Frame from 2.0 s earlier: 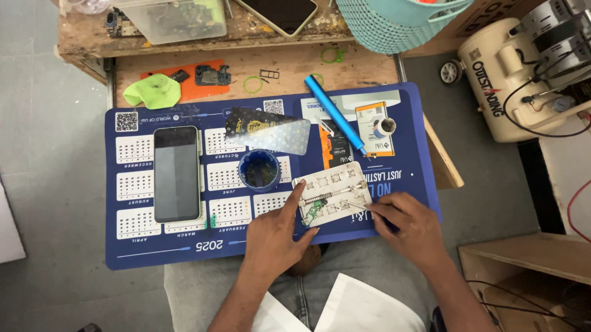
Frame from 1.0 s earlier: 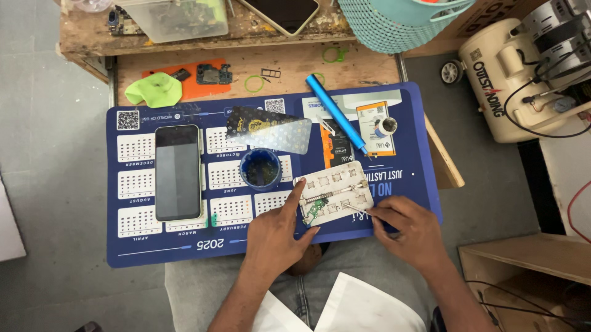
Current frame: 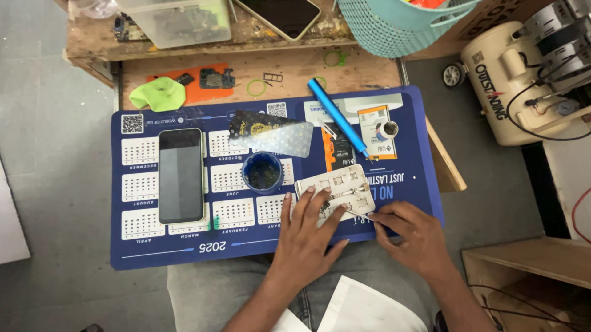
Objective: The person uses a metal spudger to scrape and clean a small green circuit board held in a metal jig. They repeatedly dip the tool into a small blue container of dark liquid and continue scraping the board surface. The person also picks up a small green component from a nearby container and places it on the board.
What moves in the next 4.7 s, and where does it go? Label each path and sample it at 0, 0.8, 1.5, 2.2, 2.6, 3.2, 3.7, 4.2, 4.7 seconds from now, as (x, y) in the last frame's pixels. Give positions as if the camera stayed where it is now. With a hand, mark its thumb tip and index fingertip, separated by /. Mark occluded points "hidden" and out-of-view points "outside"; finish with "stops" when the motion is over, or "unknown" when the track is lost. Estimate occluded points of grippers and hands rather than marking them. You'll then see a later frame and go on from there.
thin metal spudger tool: (364, 218) (372, 215) stops
left hand: (344, 242)/(342, 207) (343, 242)/(341, 210) (345, 242)/(344, 211) (344, 240)/(341, 209) (342, 239)/(343, 209) (344, 242)/(339, 214) (339, 237)/(335, 214) (329, 229)/(328, 226) (330, 228)/(328, 227)

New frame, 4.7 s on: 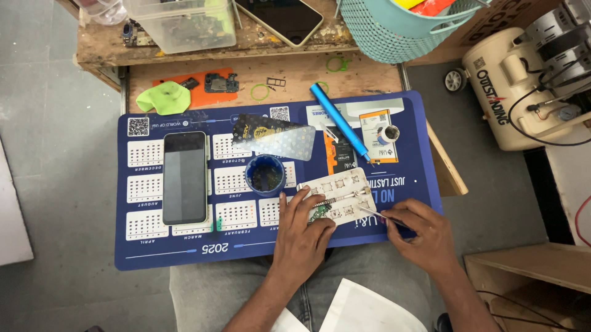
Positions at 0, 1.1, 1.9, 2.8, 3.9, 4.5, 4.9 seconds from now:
left hand: (332, 229)/(330, 228) (332, 228)/(329, 225) (333, 230)/(332, 214) stops

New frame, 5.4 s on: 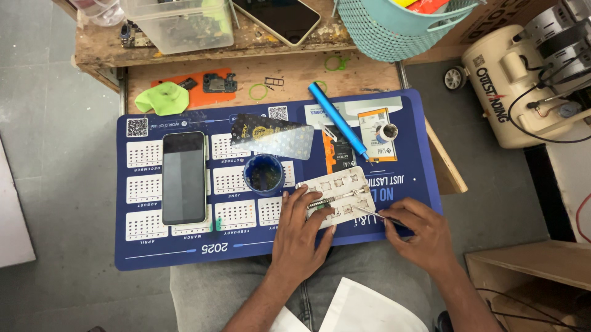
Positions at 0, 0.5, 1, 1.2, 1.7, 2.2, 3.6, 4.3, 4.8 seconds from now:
thin metal spudger tool: (375, 215) (374, 214) (374, 214) (374, 214) (374, 214) (375, 214) (358, 220) (356, 224) (356, 224)
right hand: (385, 221)/(384, 213) (385, 220)/(383, 212) (385, 220)/(384, 212) (385, 221)/(384, 213) (385, 221)/(384, 213) (386, 220)/(384, 212) (366, 225)/(364, 216) (366, 231)/(364, 223) (367, 231)/(364, 222)

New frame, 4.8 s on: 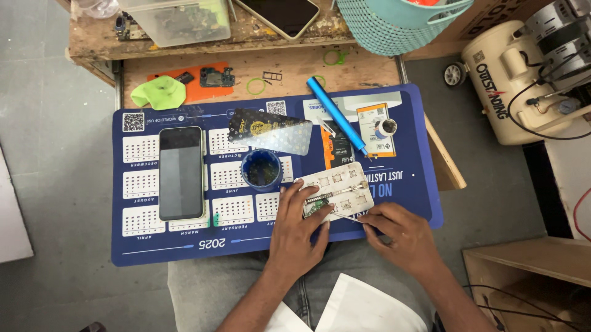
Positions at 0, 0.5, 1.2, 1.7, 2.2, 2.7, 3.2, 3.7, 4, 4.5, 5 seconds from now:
left hand: (324, 226)/(331, 210) (332, 224)/(333, 213) (331, 218)/(330, 215) (333, 217)/(331, 214) (333, 220)/(333, 209) (334, 220)/(334, 210) (333, 219)/(333, 205) (326, 216)/(330, 201) (308, 213)/(319, 198) (322, 218)/(326, 206) (316, 216)/(322, 201)
right hand: (366, 227)/(363, 218) (368, 226)/(365, 218) (373, 225)/(369, 215) (374, 224)/(371, 214) (375, 224)/(372, 215) (375, 223)/(371, 214) (375, 222)/(371, 213) (375, 221)/(373, 210) (374, 221)/(373, 211) (369, 222)/(366, 212) (370, 222)/(367, 212)

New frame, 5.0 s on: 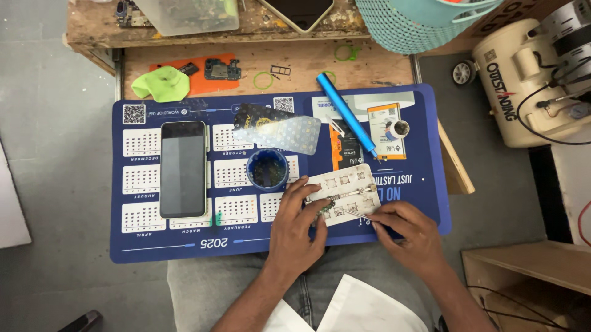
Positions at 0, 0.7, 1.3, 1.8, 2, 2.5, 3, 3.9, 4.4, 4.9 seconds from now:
thin metal spudger tool: (364, 217) (364, 219) (364, 219) (365, 219) (364, 219) (364, 219) (363, 219) (351, 226) (358, 226) (363, 227)
left hand: (320, 217)/(327, 202) (325, 218)/(317, 210) (324, 220)/(317, 212) (326, 222)/(315, 212) (326, 223)/(315, 216) (335, 233)/(316, 214) (328, 232)/(320, 222) (318, 230)/(315, 217) (329, 228)/(330, 215) (331, 222)/(335, 213)
right hand: (375, 223)/(372, 214) (375, 225)/(372, 216) (374, 226)/(371, 216) (374, 226)/(371, 216) (374, 226)/(372, 216) (374, 225)/(371, 215) (374, 225)/(371, 215) (362, 236)/(359, 227) (368, 235)/(365, 225) (373, 234)/(372, 225)

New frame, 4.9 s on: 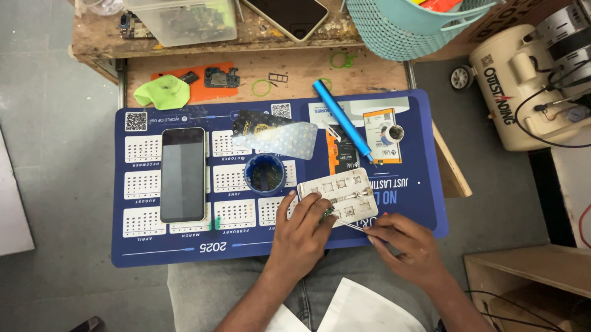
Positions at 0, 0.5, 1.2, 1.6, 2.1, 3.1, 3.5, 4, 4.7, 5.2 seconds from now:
thin metal spudger tool: (361, 230) (369, 225) (369, 225) (368, 225) (368, 225) (348, 227) (354, 227) (349, 227) (352, 226) (343, 227)
small green circuit board: (328, 212) (323, 212) (324, 210) (323, 212) (328, 215) (305, 204) (306, 202) stops
left hand: (328, 225)/(332, 216) (331, 223)/(329, 218) (334, 223)/(330, 219) (327, 231)/(315, 215) (325, 239)/(317, 230) (304, 223)/(297, 224) (304, 222)/(299, 221) (303, 221)/(301, 216) stops
right hand: (371, 237)/(369, 228) (377, 230)/(375, 223) (377, 230)/(375, 222) (376, 230)/(374, 222) (376, 230)/(374, 222) (358, 234)/(356, 227) (362, 234)/(361, 225) (358, 235)/(357, 227) (361, 235)/(359, 227) (353, 237)/(351, 229)

